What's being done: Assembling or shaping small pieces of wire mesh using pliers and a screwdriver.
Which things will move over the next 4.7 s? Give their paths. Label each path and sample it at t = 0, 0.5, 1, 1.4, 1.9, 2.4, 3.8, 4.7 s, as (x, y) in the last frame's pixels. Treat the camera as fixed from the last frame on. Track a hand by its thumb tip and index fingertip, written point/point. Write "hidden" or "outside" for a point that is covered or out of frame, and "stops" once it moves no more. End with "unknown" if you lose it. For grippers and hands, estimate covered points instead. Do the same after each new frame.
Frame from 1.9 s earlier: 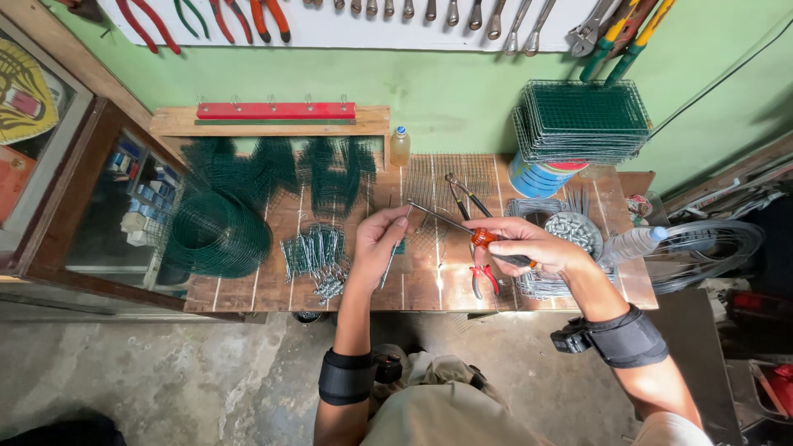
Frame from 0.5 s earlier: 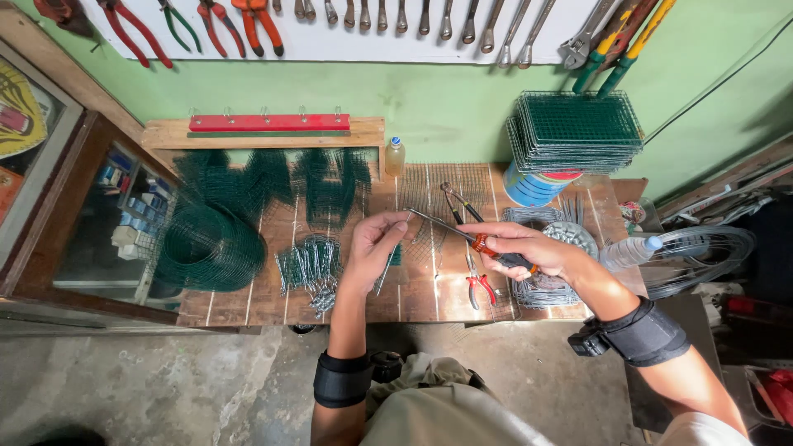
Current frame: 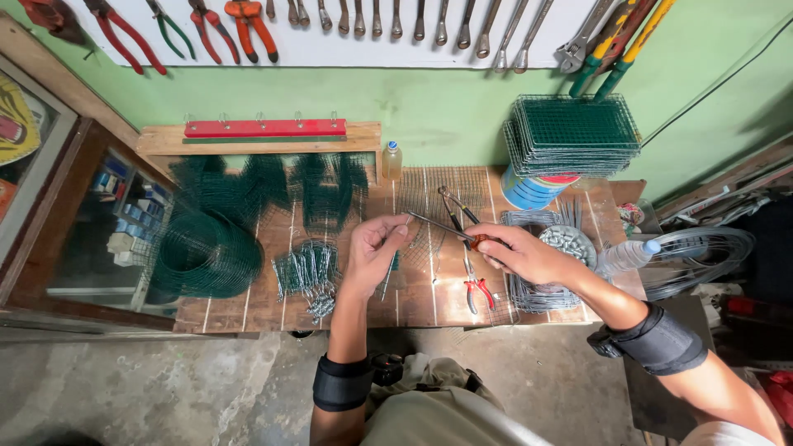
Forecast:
orange and black screwdriver: (473, 242) (471, 245) (478, 244) (465, 235) (475, 250) (458, 239) (489, 250) (482, 245)
small wire mesh piece with wire rod: (389, 266) (392, 267) (397, 269) (399, 268) (397, 275) (401, 277) (398, 288) (407, 292)
left hand: (403, 230)/(408, 220) (404, 232)/(407, 220) (411, 235)/(412, 223) (409, 232)/(411, 224) (409, 238)/(409, 227) (410, 238)/(412, 225) (414, 255)/(416, 252) (419, 258)/(420, 255)
right hand: (481, 247)/(465, 238) (470, 256)/(460, 237) (484, 255)/(462, 229) (478, 252)/(461, 227) (483, 265)/(459, 240) (474, 255)/(456, 239) (497, 262)/(469, 244) (495, 259)/(474, 242)

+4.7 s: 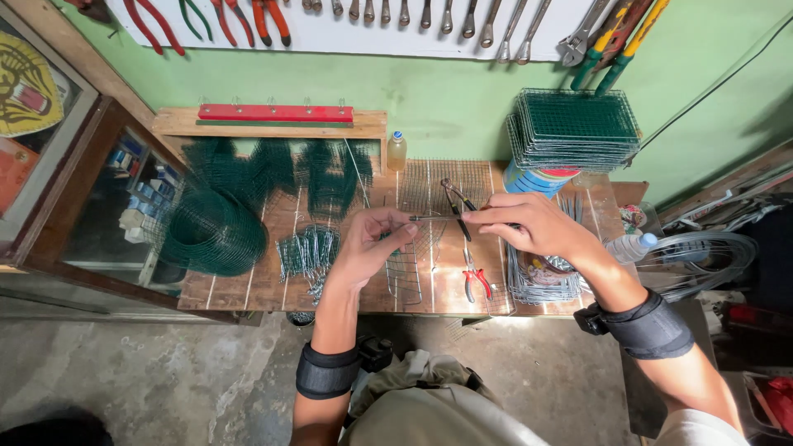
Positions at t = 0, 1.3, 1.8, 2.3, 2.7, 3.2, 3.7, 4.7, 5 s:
orange and black screwdriver: (473, 219) (464, 204) (474, 225) (464, 226) (462, 212) (452, 247) (431, 265) stops
red-handled needle-nose pliers: (472, 274) (472, 274) (472, 274) (472, 274) (472, 274) (466, 274) (463, 274) (422, 214) (408, 214)
small wire mesh piece with wire rod: (400, 264) (415, 263) (414, 264) (411, 264) (397, 222) (389, 223) (382, 216) (362, 225) (354, 228)
left hand: (412, 232)/(414, 229) (426, 236)/(426, 228) (419, 235)/(416, 226) (429, 241)/(424, 225) (412, 230)/(392, 217) (386, 219)/(378, 194) (389, 220)/(374, 190) (373, 226)/(360, 190) (364, 231)/(354, 193)
right hand: (485, 233)/(465, 217) (468, 204)/(466, 194) (465, 232)/(466, 226) (435, 233)/(431, 231) (444, 199)/(440, 202) (446, 255)/(443, 245) (455, 273)/(465, 266) (427, 231)/(419, 213) (416, 232)/(408, 213)

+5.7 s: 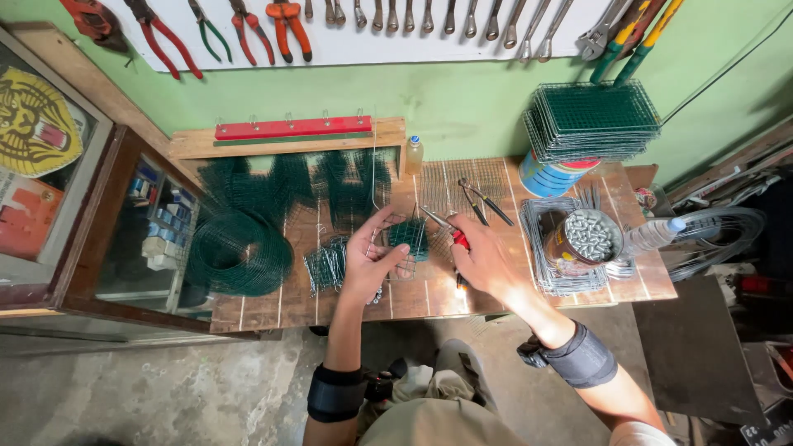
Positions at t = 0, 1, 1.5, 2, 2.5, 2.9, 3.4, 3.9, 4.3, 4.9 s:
red-handled needle-nose pliers: (455, 233) (466, 236) (462, 236) (457, 240) (460, 241) (450, 241) (445, 240) (461, 245) (463, 244) (493, 277)
small wire mesh piece with wire rod: (399, 247) (407, 251) (406, 254) (403, 257) (406, 259) (408, 260) (407, 260) (416, 260) (408, 255) (392, 251)
left hand: (404, 249)/(390, 209) (410, 252)/(395, 211) (410, 255)/(397, 214) (408, 259)/(398, 217) (412, 259)/(401, 219) (417, 259)/(406, 222) (417, 262)/(404, 221) (424, 265)/(411, 223) (414, 259)/(401, 224) (402, 250)/(372, 223)
right hand: (458, 245)/(452, 227) (462, 244)/(456, 230) (459, 242)/(455, 222) (456, 245)/(455, 229) (438, 232)/(453, 230) (439, 228)/(450, 229) (440, 228)/(440, 226) (449, 244)/(456, 231) (453, 251)/(454, 231) (485, 276)/(490, 274)

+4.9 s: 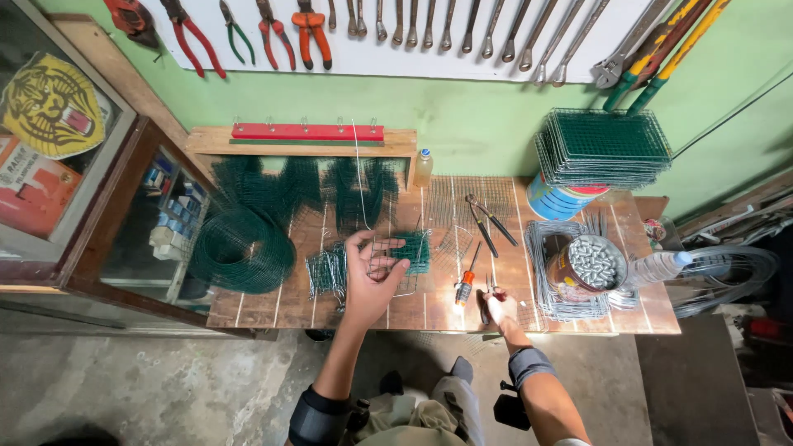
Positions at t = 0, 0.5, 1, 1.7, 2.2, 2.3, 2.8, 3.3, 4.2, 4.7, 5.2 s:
orange and black screwdriver: (468, 275) (471, 275) (480, 274) (448, 285) (446, 297) (445, 299) (442, 301) (428, 310) (423, 314) (430, 314) (401, 364)
small wire mesh piece with wire rod: (394, 263) (403, 256) (402, 261) (412, 275) (412, 279) (412, 279) (411, 281) (408, 286) (402, 287) stops
left hand: (405, 262)/(377, 232) (414, 268)/(373, 218) (404, 261)/(371, 219) (409, 266)/(382, 218) (410, 269)/(383, 218) (410, 268)/(383, 217) (408, 270)/(382, 219) (407, 274)/(384, 224) (389, 253)/(387, 229) (385, 253)/(387, 229) (380, 253)/(378, 229)
right hand: (486, 293)/(491, 291) (452, 299)/(458, 279) (479, 279)/(496, 262) (481, 263)/(471, 235) (479, 264)/(468, 235) (479, 264)/(470, 235) (475, 270)/(467, 242) (473, 274)/(465, 251) (465, 282)/(446, 258) (459, 290)/(443, 257) (459, 287)/(444, 255)

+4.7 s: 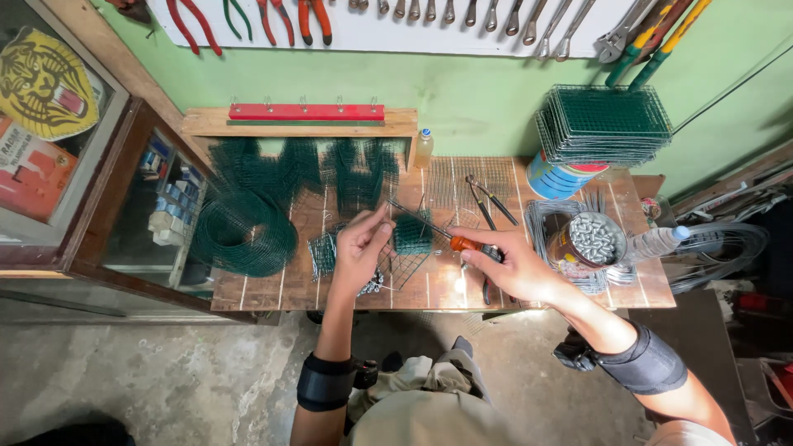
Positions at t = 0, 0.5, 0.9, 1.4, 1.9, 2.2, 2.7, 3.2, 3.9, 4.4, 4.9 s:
orange and black screwdriver: (456, 240) (453, 240) (453, 249) (455, 248) (456, 247) (454, 246) (453, 248) (453, 237) (477, 235) (475, 200) (493, 190)
small wire mesh piece with wire rod: (401, 258) (400, 258) (399, 261) (401, 262) (401, 261) (401, 261) (400, 265) (385, 272) (387, 249) (407, 256) (417, 241)
left hand: (388, 227)/(389, 203) (382, 227)/(380, 204) (382, 231)/(380, 206) (383, 232)/(381, 208) (384, 231)/(383, 206) (385, 231)/(383, 206) (384, 236)/(386, 213) (376, 236)/(377, 212) (373, 224)/(380, 204) (411, 239)/(425, 227) (407, 213)/(423, 205)
right hand: (464, 256)/(448, 225) (462, 256)/(446, 227) (466, 265)/(444, 237) (467, 261)/(445, 234) (468, 261)/(445, 234) (468, 258)/(445, 232) (456, 264)/(437, 234) (488, 267)/(438, 234) (491, 250)/(486, 222) (445, 231)/(460, 224) (463, 216)/(478, 206)

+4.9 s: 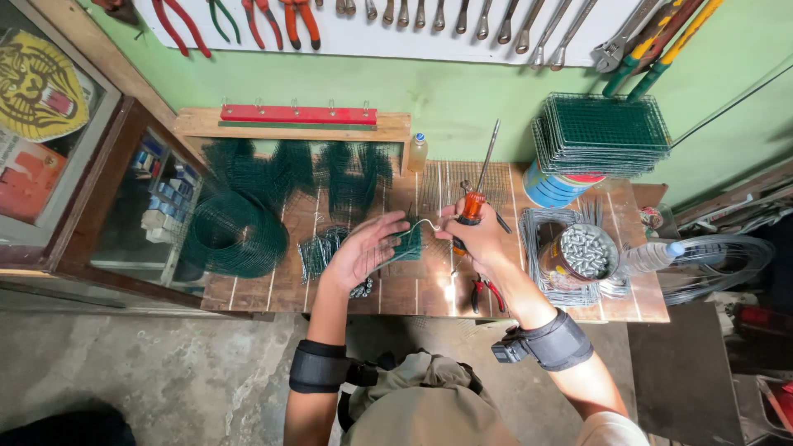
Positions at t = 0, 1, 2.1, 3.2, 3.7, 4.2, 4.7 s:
orange and black screwdriver: (473, 199) (484, 239) (489, 247) (490, 250) (480, 245) (482, 252) (466, 260)
small wire mesh piece with wire rod: (394, 250) (383, 237) (381, 243) (390, 253) (389, 255) (389, 258) (391, 266)
left hand: (383, 222)/(401, 214) (422, 210)/(418, 202) (422, 211)/(422, 203) (426, 215)/(426, 209) (423, 218)/(423, 213) (421, 219)/(420, 213) (414, 215)/(415, 208)
right hand: (443, 226)/(458, 216) (487, 258)/(482, 225) (492, 267)/(482, 231) (492, 269)/(481, 233) (496, 275)/(474, 239) (487, 274)/(470, 238) (473, 275)/(452, 245)

